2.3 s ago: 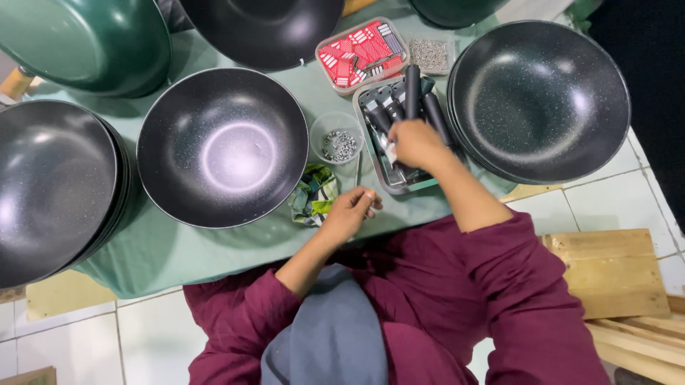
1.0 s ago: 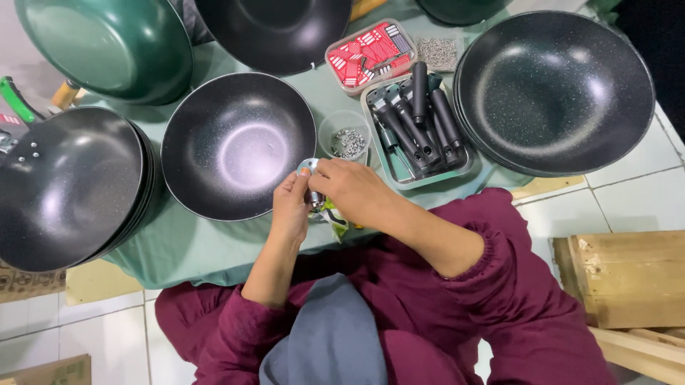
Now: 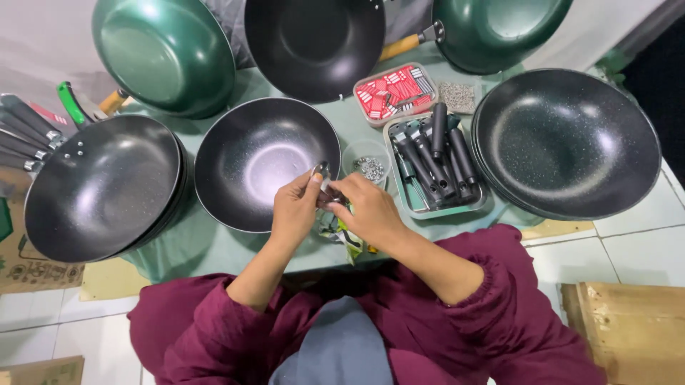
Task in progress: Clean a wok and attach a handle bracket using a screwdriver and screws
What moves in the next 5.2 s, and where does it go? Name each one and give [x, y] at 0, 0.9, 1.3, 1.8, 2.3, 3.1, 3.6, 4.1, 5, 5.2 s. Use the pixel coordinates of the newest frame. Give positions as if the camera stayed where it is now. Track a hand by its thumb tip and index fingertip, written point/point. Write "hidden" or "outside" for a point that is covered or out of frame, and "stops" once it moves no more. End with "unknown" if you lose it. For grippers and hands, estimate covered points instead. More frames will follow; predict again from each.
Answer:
silver metal handle bracket: [324, 182] [313, 171] [308, 171] [316, 173] [310, 178] [303, 174] [307, 176] [297, 172] [301, 188] [300, 185]
left hand: [320, 177]/[325, 170] [309, 181]/[307, 181] [303, 181]/[302, 183] [311, 185]/[310, 182] [310, 193]/[306, 191] [306, 183]/[302, 179] [307, 180]/[315, 187] [295, 179]/[301, 190] [305, 185]/[312, 188] [307, 182]/[312, 188]
right hand: [329, 208]/[331, 186] [317, 188]/[318, 180] [310, 189]/[314, 183] [314, 187]/[318, 182] [303, 181]/[314, 181] [306, 195]/[311, 185] [306, 191]/[302, 179] [295, 198]/[286, 191] [312, 188]/[310, 176] [308, 192]/[305, 178]

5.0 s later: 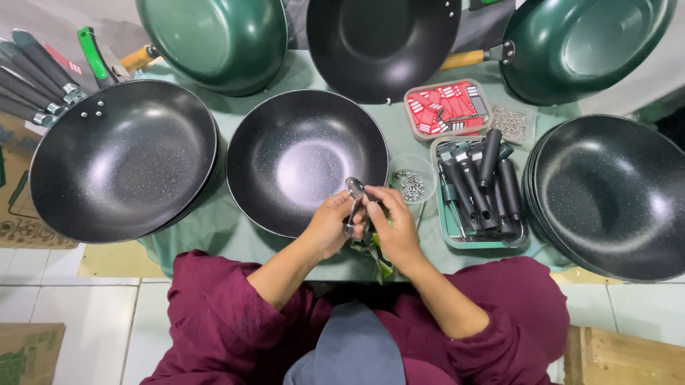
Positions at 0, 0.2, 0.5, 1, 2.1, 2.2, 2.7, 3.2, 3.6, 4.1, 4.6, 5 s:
green wok with black interior, no handle: [306, 163] [306, 163] [306, 163] [308, 159] [320, 129] [321, 114] [291, 122] [304, 136] [321, 144] stops
silver metal handle bracket: [354, 199] [353, 195] [361, 198] [408, 186] [412, 168] [412, 167] [409, 168] [410, 165] [417, 168] [358, 196] [351, 198] [348, 199]
left hand: [357, 194]/[364, 200] [360, 192]/[365, 200] [363, 195]/[366, 207] [362, 213]/[354, 206] [349, 185]/[348, 178] [338, 172]/[344, 168] [280, 146]/[287, 143] [293, 168]/[324, 172] [309, 180]/[339, 181] [346, 191]/[352, 193] [356, 194]/[352, 186] [350, 191]/[346, 183]
right hand: [371, 203]/[367, 188] [365, 207]/[360, 188] [360, 207]/[363, 198] [420, 173]/[418, 178] [412, 178]/[423, 172] [411, 178]/[422, 172] [411, 178]/[421, 171] [411, 177]/[423, 169] [413, 185]/[427, 168] [371, 207]/[361, 204] [356, 209]/[350, 209] [345, 222]/[348, 209]

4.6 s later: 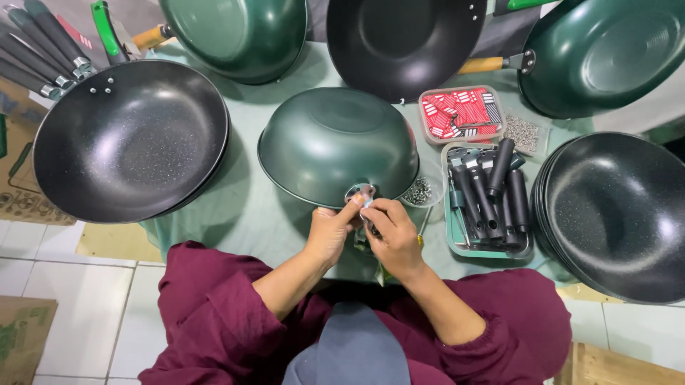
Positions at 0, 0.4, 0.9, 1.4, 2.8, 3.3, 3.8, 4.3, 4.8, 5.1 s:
silver metal handle bracket: [362, 200] [360, 202] [359, 198] [361, 198] [434, 170] [396, 187] [367, 199] stops
left hand: [367, 196]/[363, 187] [361, 193]/[357, 185] [356, 188]/[352, 179] [358, 190]/[355, 184] [350, 192]/[357, 188] [352, 195]/[356, 189] stops
right hand: [367, 212]/[362, 211] [355, 225]/[361, 211] [354, 232]/[360, 212] [359, 227]/[360, 214] [429, 193]/[440, 183] [390, 214]/[396, 204] [361, 229]/[365, 219] stops

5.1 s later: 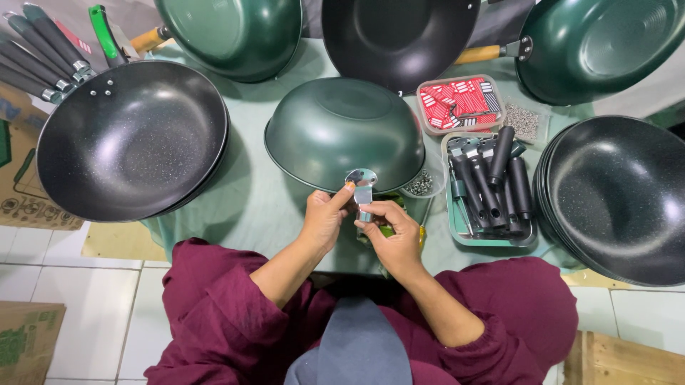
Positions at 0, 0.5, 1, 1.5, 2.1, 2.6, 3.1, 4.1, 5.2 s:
silver metal handle bracket: [363, 190] [399, 171] [362, 192] [361, 192] [394, 172] [365, 188] [360, 191] [359, 192] [343, 183]
left hand: [353, 187]/[352, 180] [353, 187]/[352, 181] [355, 185]/[352, 179] [356, 188]/[352, 180] [356, 187]/[356, 180] [356, 186]/[355, 179] [354, 190]/[353, 182] [357, 188]/[356, 180] [343, 175]/[337, 165]
right hand: [355, 219]/[360, 209] [391, 195]/[399, 185] [354, 221]/[360, 211] [356, 219]/[359, 211] [385, 197]/[393, 186] [358, 217]/[364, 207] [355, 219]/[358, 210] [350, 221]/[356, 211] [435, 174]/[434, 163]

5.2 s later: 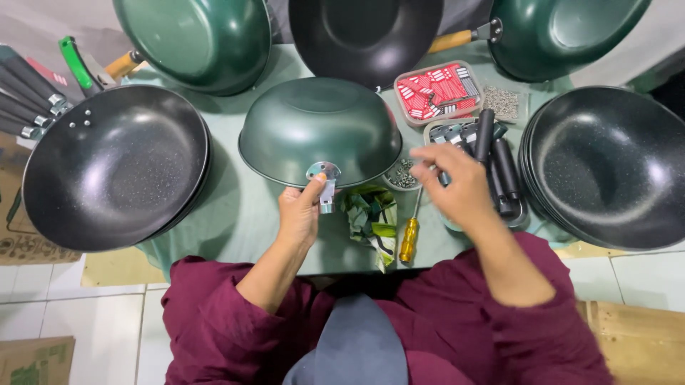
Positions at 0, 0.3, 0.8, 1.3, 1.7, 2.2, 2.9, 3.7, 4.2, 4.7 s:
right hand: [412, 165]/[410, 154] [425, 156]/[423, 150] [403, 160]/[405, 157] [402, 159]/[404, 159] [409, 157]/[408, 155] [397, 147]/[391, 140] [353, 190]/[327, 174] [341, 193]/[348, 191] [340, 179]/[341, 167] [339, 178]/[341, 162]

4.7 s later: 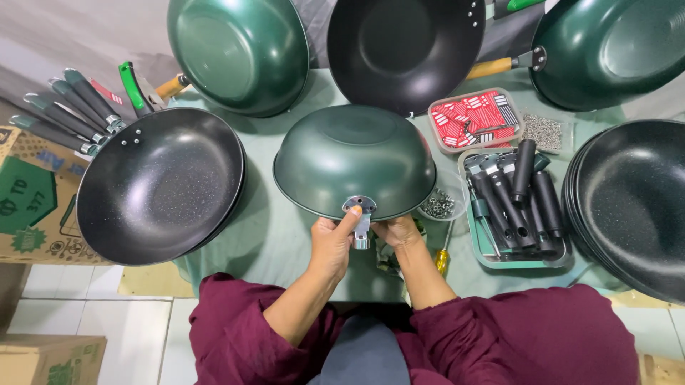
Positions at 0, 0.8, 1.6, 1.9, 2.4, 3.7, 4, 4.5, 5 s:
right hand: [374, 206]/[376, 190] [373, 210]/[375, 189] [377, 222]/[378, 195] [371, 211]/[379, 188] [371, 213]/[379, 196] [370, 233]/[378, 226] [379, 226]/[379, 222] [362, 213]/[372, 214] [369, 206]/[378, 206]

